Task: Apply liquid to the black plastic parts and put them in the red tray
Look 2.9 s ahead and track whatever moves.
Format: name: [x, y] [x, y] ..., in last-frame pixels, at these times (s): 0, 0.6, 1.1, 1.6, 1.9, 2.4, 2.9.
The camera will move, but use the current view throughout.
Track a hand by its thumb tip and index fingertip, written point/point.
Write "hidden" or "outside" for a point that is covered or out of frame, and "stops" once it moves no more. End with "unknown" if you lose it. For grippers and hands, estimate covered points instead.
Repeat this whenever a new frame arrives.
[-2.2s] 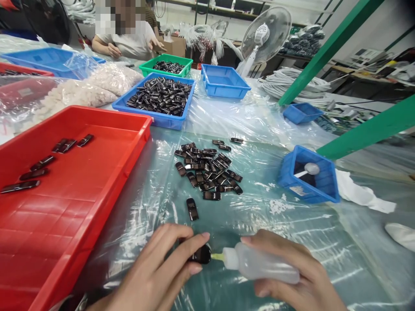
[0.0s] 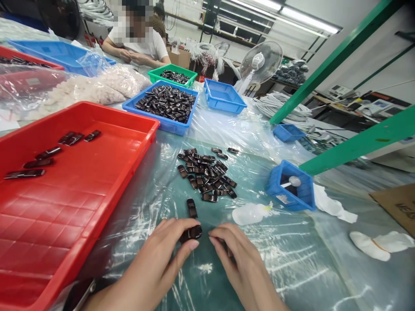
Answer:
translucent squeeze bottle with yellow nozzle: [250, 213] [250, 213] [250, 213] [250, 213] [250, 213] [250, 215] [247, 224]
glossy black plastic part: [191, 232] [200, 250] [205, 257] [112, 196] [61, 162] stops
glossy black plastic part: [192, 208] [192, 208] [192, 208] [192, 208] [192, 208] [193, 215] [185, 234]
left hand: [193, 239]/[201, 227] [203, 257]/[212, 241] [199, 259]/[213, 243] unknown
right hand: [214, 239]/[206, 241] [214, 245]/[213, 252] [212, 250]/[210, 251] [238, 254]/[229, 253] [282, 236]/[281, 232] [242, 216]/[242, 208] [240, 227]/[239, 207]

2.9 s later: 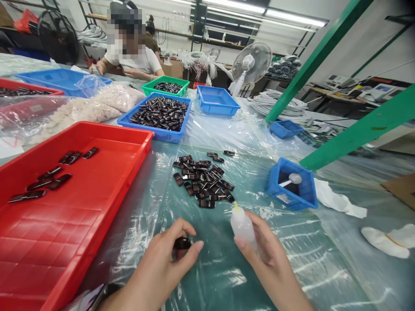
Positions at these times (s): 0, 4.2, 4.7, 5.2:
glossy black plastic part: [182, 244] [189, 248] [191, 252] [191, 255]
left hand: [196, 240]/[194, 241] [185, 252]/[198, 236] [187, 257]/[199, 243] [189, 260]/[199, 244]

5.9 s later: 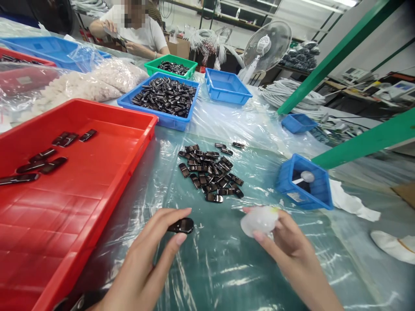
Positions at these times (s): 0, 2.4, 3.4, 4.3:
translucent squeeze bottle with yellow nozzle: [259, 221] [269, 224] [253, 220] [262, 259]
glossy black plastic part: [181, 225] [84, 196] [65, 168] [65, 168]
glossy black plastic part: hidden hidden [189, 209] [191, 234]
left hand: [181, 233]/[192, 213] [115, 220]/[103, 181] [192, 210]/[200, 211] [196, 237]/[203, 227]
right hand: [254, 227]/[253, 212] [262, 273]/[238, 264] [244, 221]/[243, 211] [247, 261]/[242, 238]

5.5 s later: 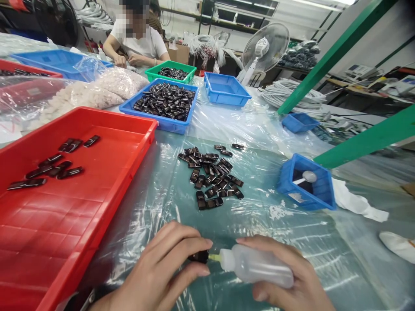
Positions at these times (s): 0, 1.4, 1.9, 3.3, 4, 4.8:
translucent squeeze bottle with yellow nozzle: [256, 265] [258, 262] [258, 262] [257, 218] stops
glossy black plastic part: [198, 256] [198, 251] [199, 254] [181, 222] [190, 250] [113, 196]
left hand: [204, 264]/[211, 247] [201, 256]/[212, 237] [204, 263]/[211, 241] [179, 225]/[190, 222] [192, 258]/[205, 244] [110, 218]/[109, 184]
right hand: [247, 288]/[240, 247] [244, 284]/[240, 241] [237, 263]/[231, 233] [202, 240]/[189, 241] [208, 251]/[207, 259] [267, 263]/[239, 259]

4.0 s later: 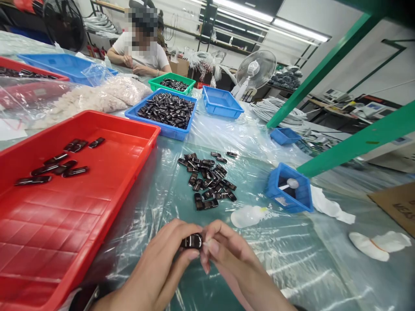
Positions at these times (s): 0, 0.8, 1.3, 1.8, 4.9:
translucent squeeze bottle with yellow nozzle: [248, 216] [248, 216] [252, 217] [255, 214] [245, 250]
glossy black plastic part: [191, 241] [122, 191] [76, 181] stops
glossy black plastic part: [199, 201] [199, 201] [199, 201] [191, 213] [196, 242]
left hand: [194, 247]/[205, 235] [128, 208]/[126, 180] [204, 200]/[194, 194] [195, 211]/[196, 216] [199, 247]/[208, 234]
right hand: [209, 238]/[207, 246] [255, 242]/[233, 245] [244, 213]/[254, 198] [243, 213]/[240, 205] [242, 264]/[232, 235]

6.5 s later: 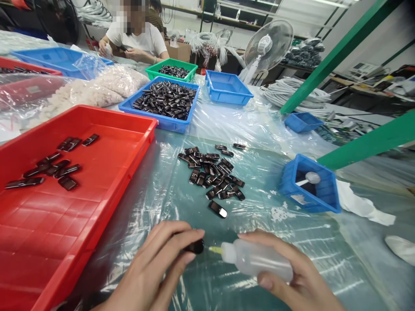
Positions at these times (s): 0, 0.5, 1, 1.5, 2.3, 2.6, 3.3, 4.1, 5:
translucent squeeze bottle with yellow nozzle: [257, 260] [250, 221] [250, 221] [250, 221] [250, 221] [250, 221] [262, 224] [265, 263] [265, 276]
glossy black plastic part: [194, 246] [163, 216] [179, 230] [190, 247] [97, 226] [63, 218] [48, 222] stops
glossy black plastic part: [218, 209] [218, 209] [218, 209] [218, 209] [218, 209] [218, 209] [205, 228] [186, 229] [197, 256]
left hand: [186, 250]/[203, 234] [157, 217]/[169, 205] [175, 239]/[190, 225] [179, 259]/[194, 245] [143, 266]/[169, 232] [141, 220]/[146, 185] [202, 230]/[209, 232] [187, 233]/[195, 222] [195, 262]/[205, 248]
right hand: [256, 265]/[242, 240] [251, 241]/[262, 233] [183, 234]/[174, 240] [202, 249]/[200, 258] [210, 256]/[199, 255] [327, 240]/[313, 234] [254, 221]/[251, 213] [248, 265]/[249, 237] [254, 293]/[250, 250]

